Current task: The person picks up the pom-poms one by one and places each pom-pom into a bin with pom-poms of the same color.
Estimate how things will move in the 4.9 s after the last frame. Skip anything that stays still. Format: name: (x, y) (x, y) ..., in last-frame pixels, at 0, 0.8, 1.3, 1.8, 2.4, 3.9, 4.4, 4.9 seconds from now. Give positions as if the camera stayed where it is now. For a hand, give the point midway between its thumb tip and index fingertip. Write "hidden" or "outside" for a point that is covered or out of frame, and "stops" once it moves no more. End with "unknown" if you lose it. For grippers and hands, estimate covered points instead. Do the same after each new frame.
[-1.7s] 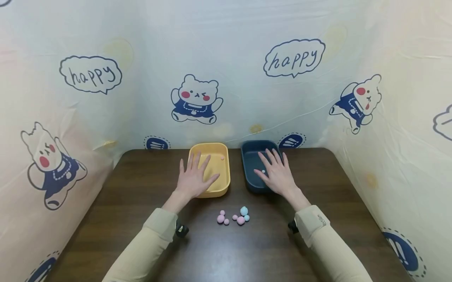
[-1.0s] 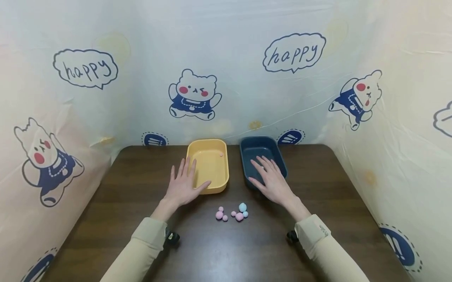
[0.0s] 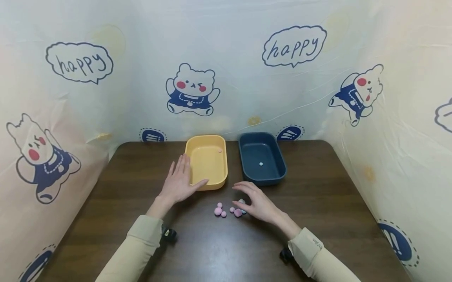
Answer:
small pink pom-pom: (224, 214) (224, 214) (224, 214) (224, 214) (224, 213) (228, 197) (230, 189) (230, 180)
right hand: (227, 197) (224, 207) (220, 214) (217, 215) (217, 214) (221, 199) (224, 190) (223, 181)

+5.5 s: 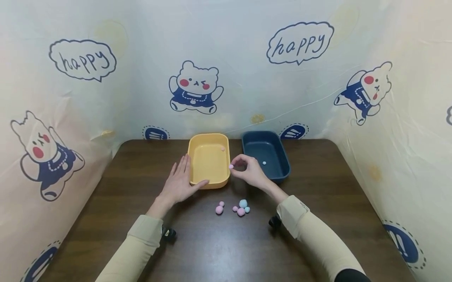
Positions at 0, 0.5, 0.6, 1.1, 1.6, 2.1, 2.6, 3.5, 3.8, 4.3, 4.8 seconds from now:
small pink pom-pom: (231, 167) (226, 162) (225, 161) (221, 158) (218, 157) (214, 157) (213, 158) hidden hidden (224, 162) (224, 162)
right hand: (224, 168) (219, 163) (218, 162) (213, 157) (211, 157) (207, 157) (205, 158) (209, 160) (214, 163) (217, 176) (221, 185)

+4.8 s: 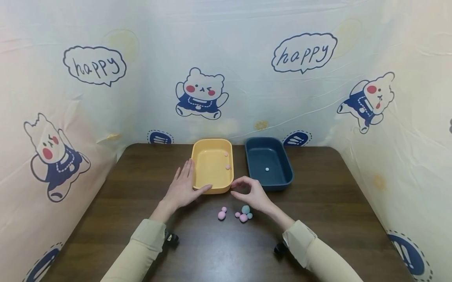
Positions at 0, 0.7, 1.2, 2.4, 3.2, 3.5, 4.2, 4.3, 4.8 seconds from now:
small pink pom-pom: (224, 209) (224, 209) (224, 209) (224, 209) (224, 211) (224, 211) (228, 206) (228, 205) (231, 202)
right hand: (225, 189) (224, 200) (222, 204) (218, 212) (216, 213) (217, 213) (220, 208) (221, 207) (223, 204)

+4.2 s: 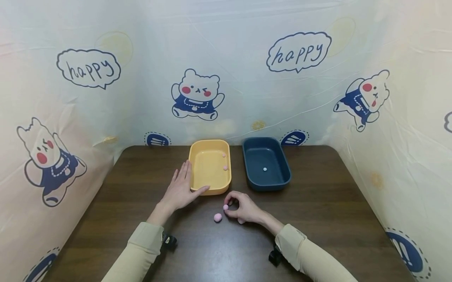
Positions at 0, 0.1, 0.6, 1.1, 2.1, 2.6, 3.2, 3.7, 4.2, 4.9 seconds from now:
small pink pom-pom: (225, 207) (226, 206) (228, 202) (227, 199) (225, 190) (225, 183) (222, 177) (221, 174) (218, 172) (216, 170)
right hand: (218, 209) (218, 208) (220, 205) (220, 201) (217, 192) (217, 184) (216, 179) (213, 175) (211, 174) (209, 172)

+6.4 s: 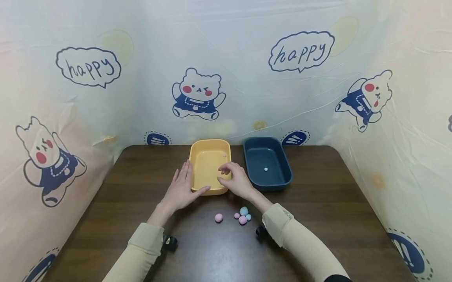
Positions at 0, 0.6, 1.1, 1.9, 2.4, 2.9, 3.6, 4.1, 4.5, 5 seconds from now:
large pink pom-pom: (218, 217) (218, 217) (218, 217) (218, 217) (218, 217) (218, 217) (219, 216) (218, 216) (218, 211) (218, 207)
right hand: (212, 175) (212, 185) (218, 189) (215, 204) (213, 211) (210, 214) (211, 217) (211, 218) (211, 213) (210, 209)

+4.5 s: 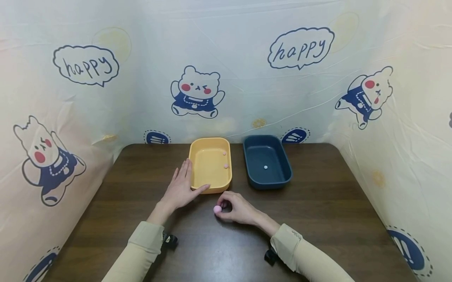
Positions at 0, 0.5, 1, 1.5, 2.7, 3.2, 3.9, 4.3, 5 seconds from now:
large pink pom-pom: (218, 209) (217, 205) (219, 198) (221, 192) (220, 176) (220, 171) (218, 166) (217, 163) hidden
right hand: (210, 212) (210, 208) (211, 200) (213, 194) (212, 178) (213, 173) (211, 167) stops

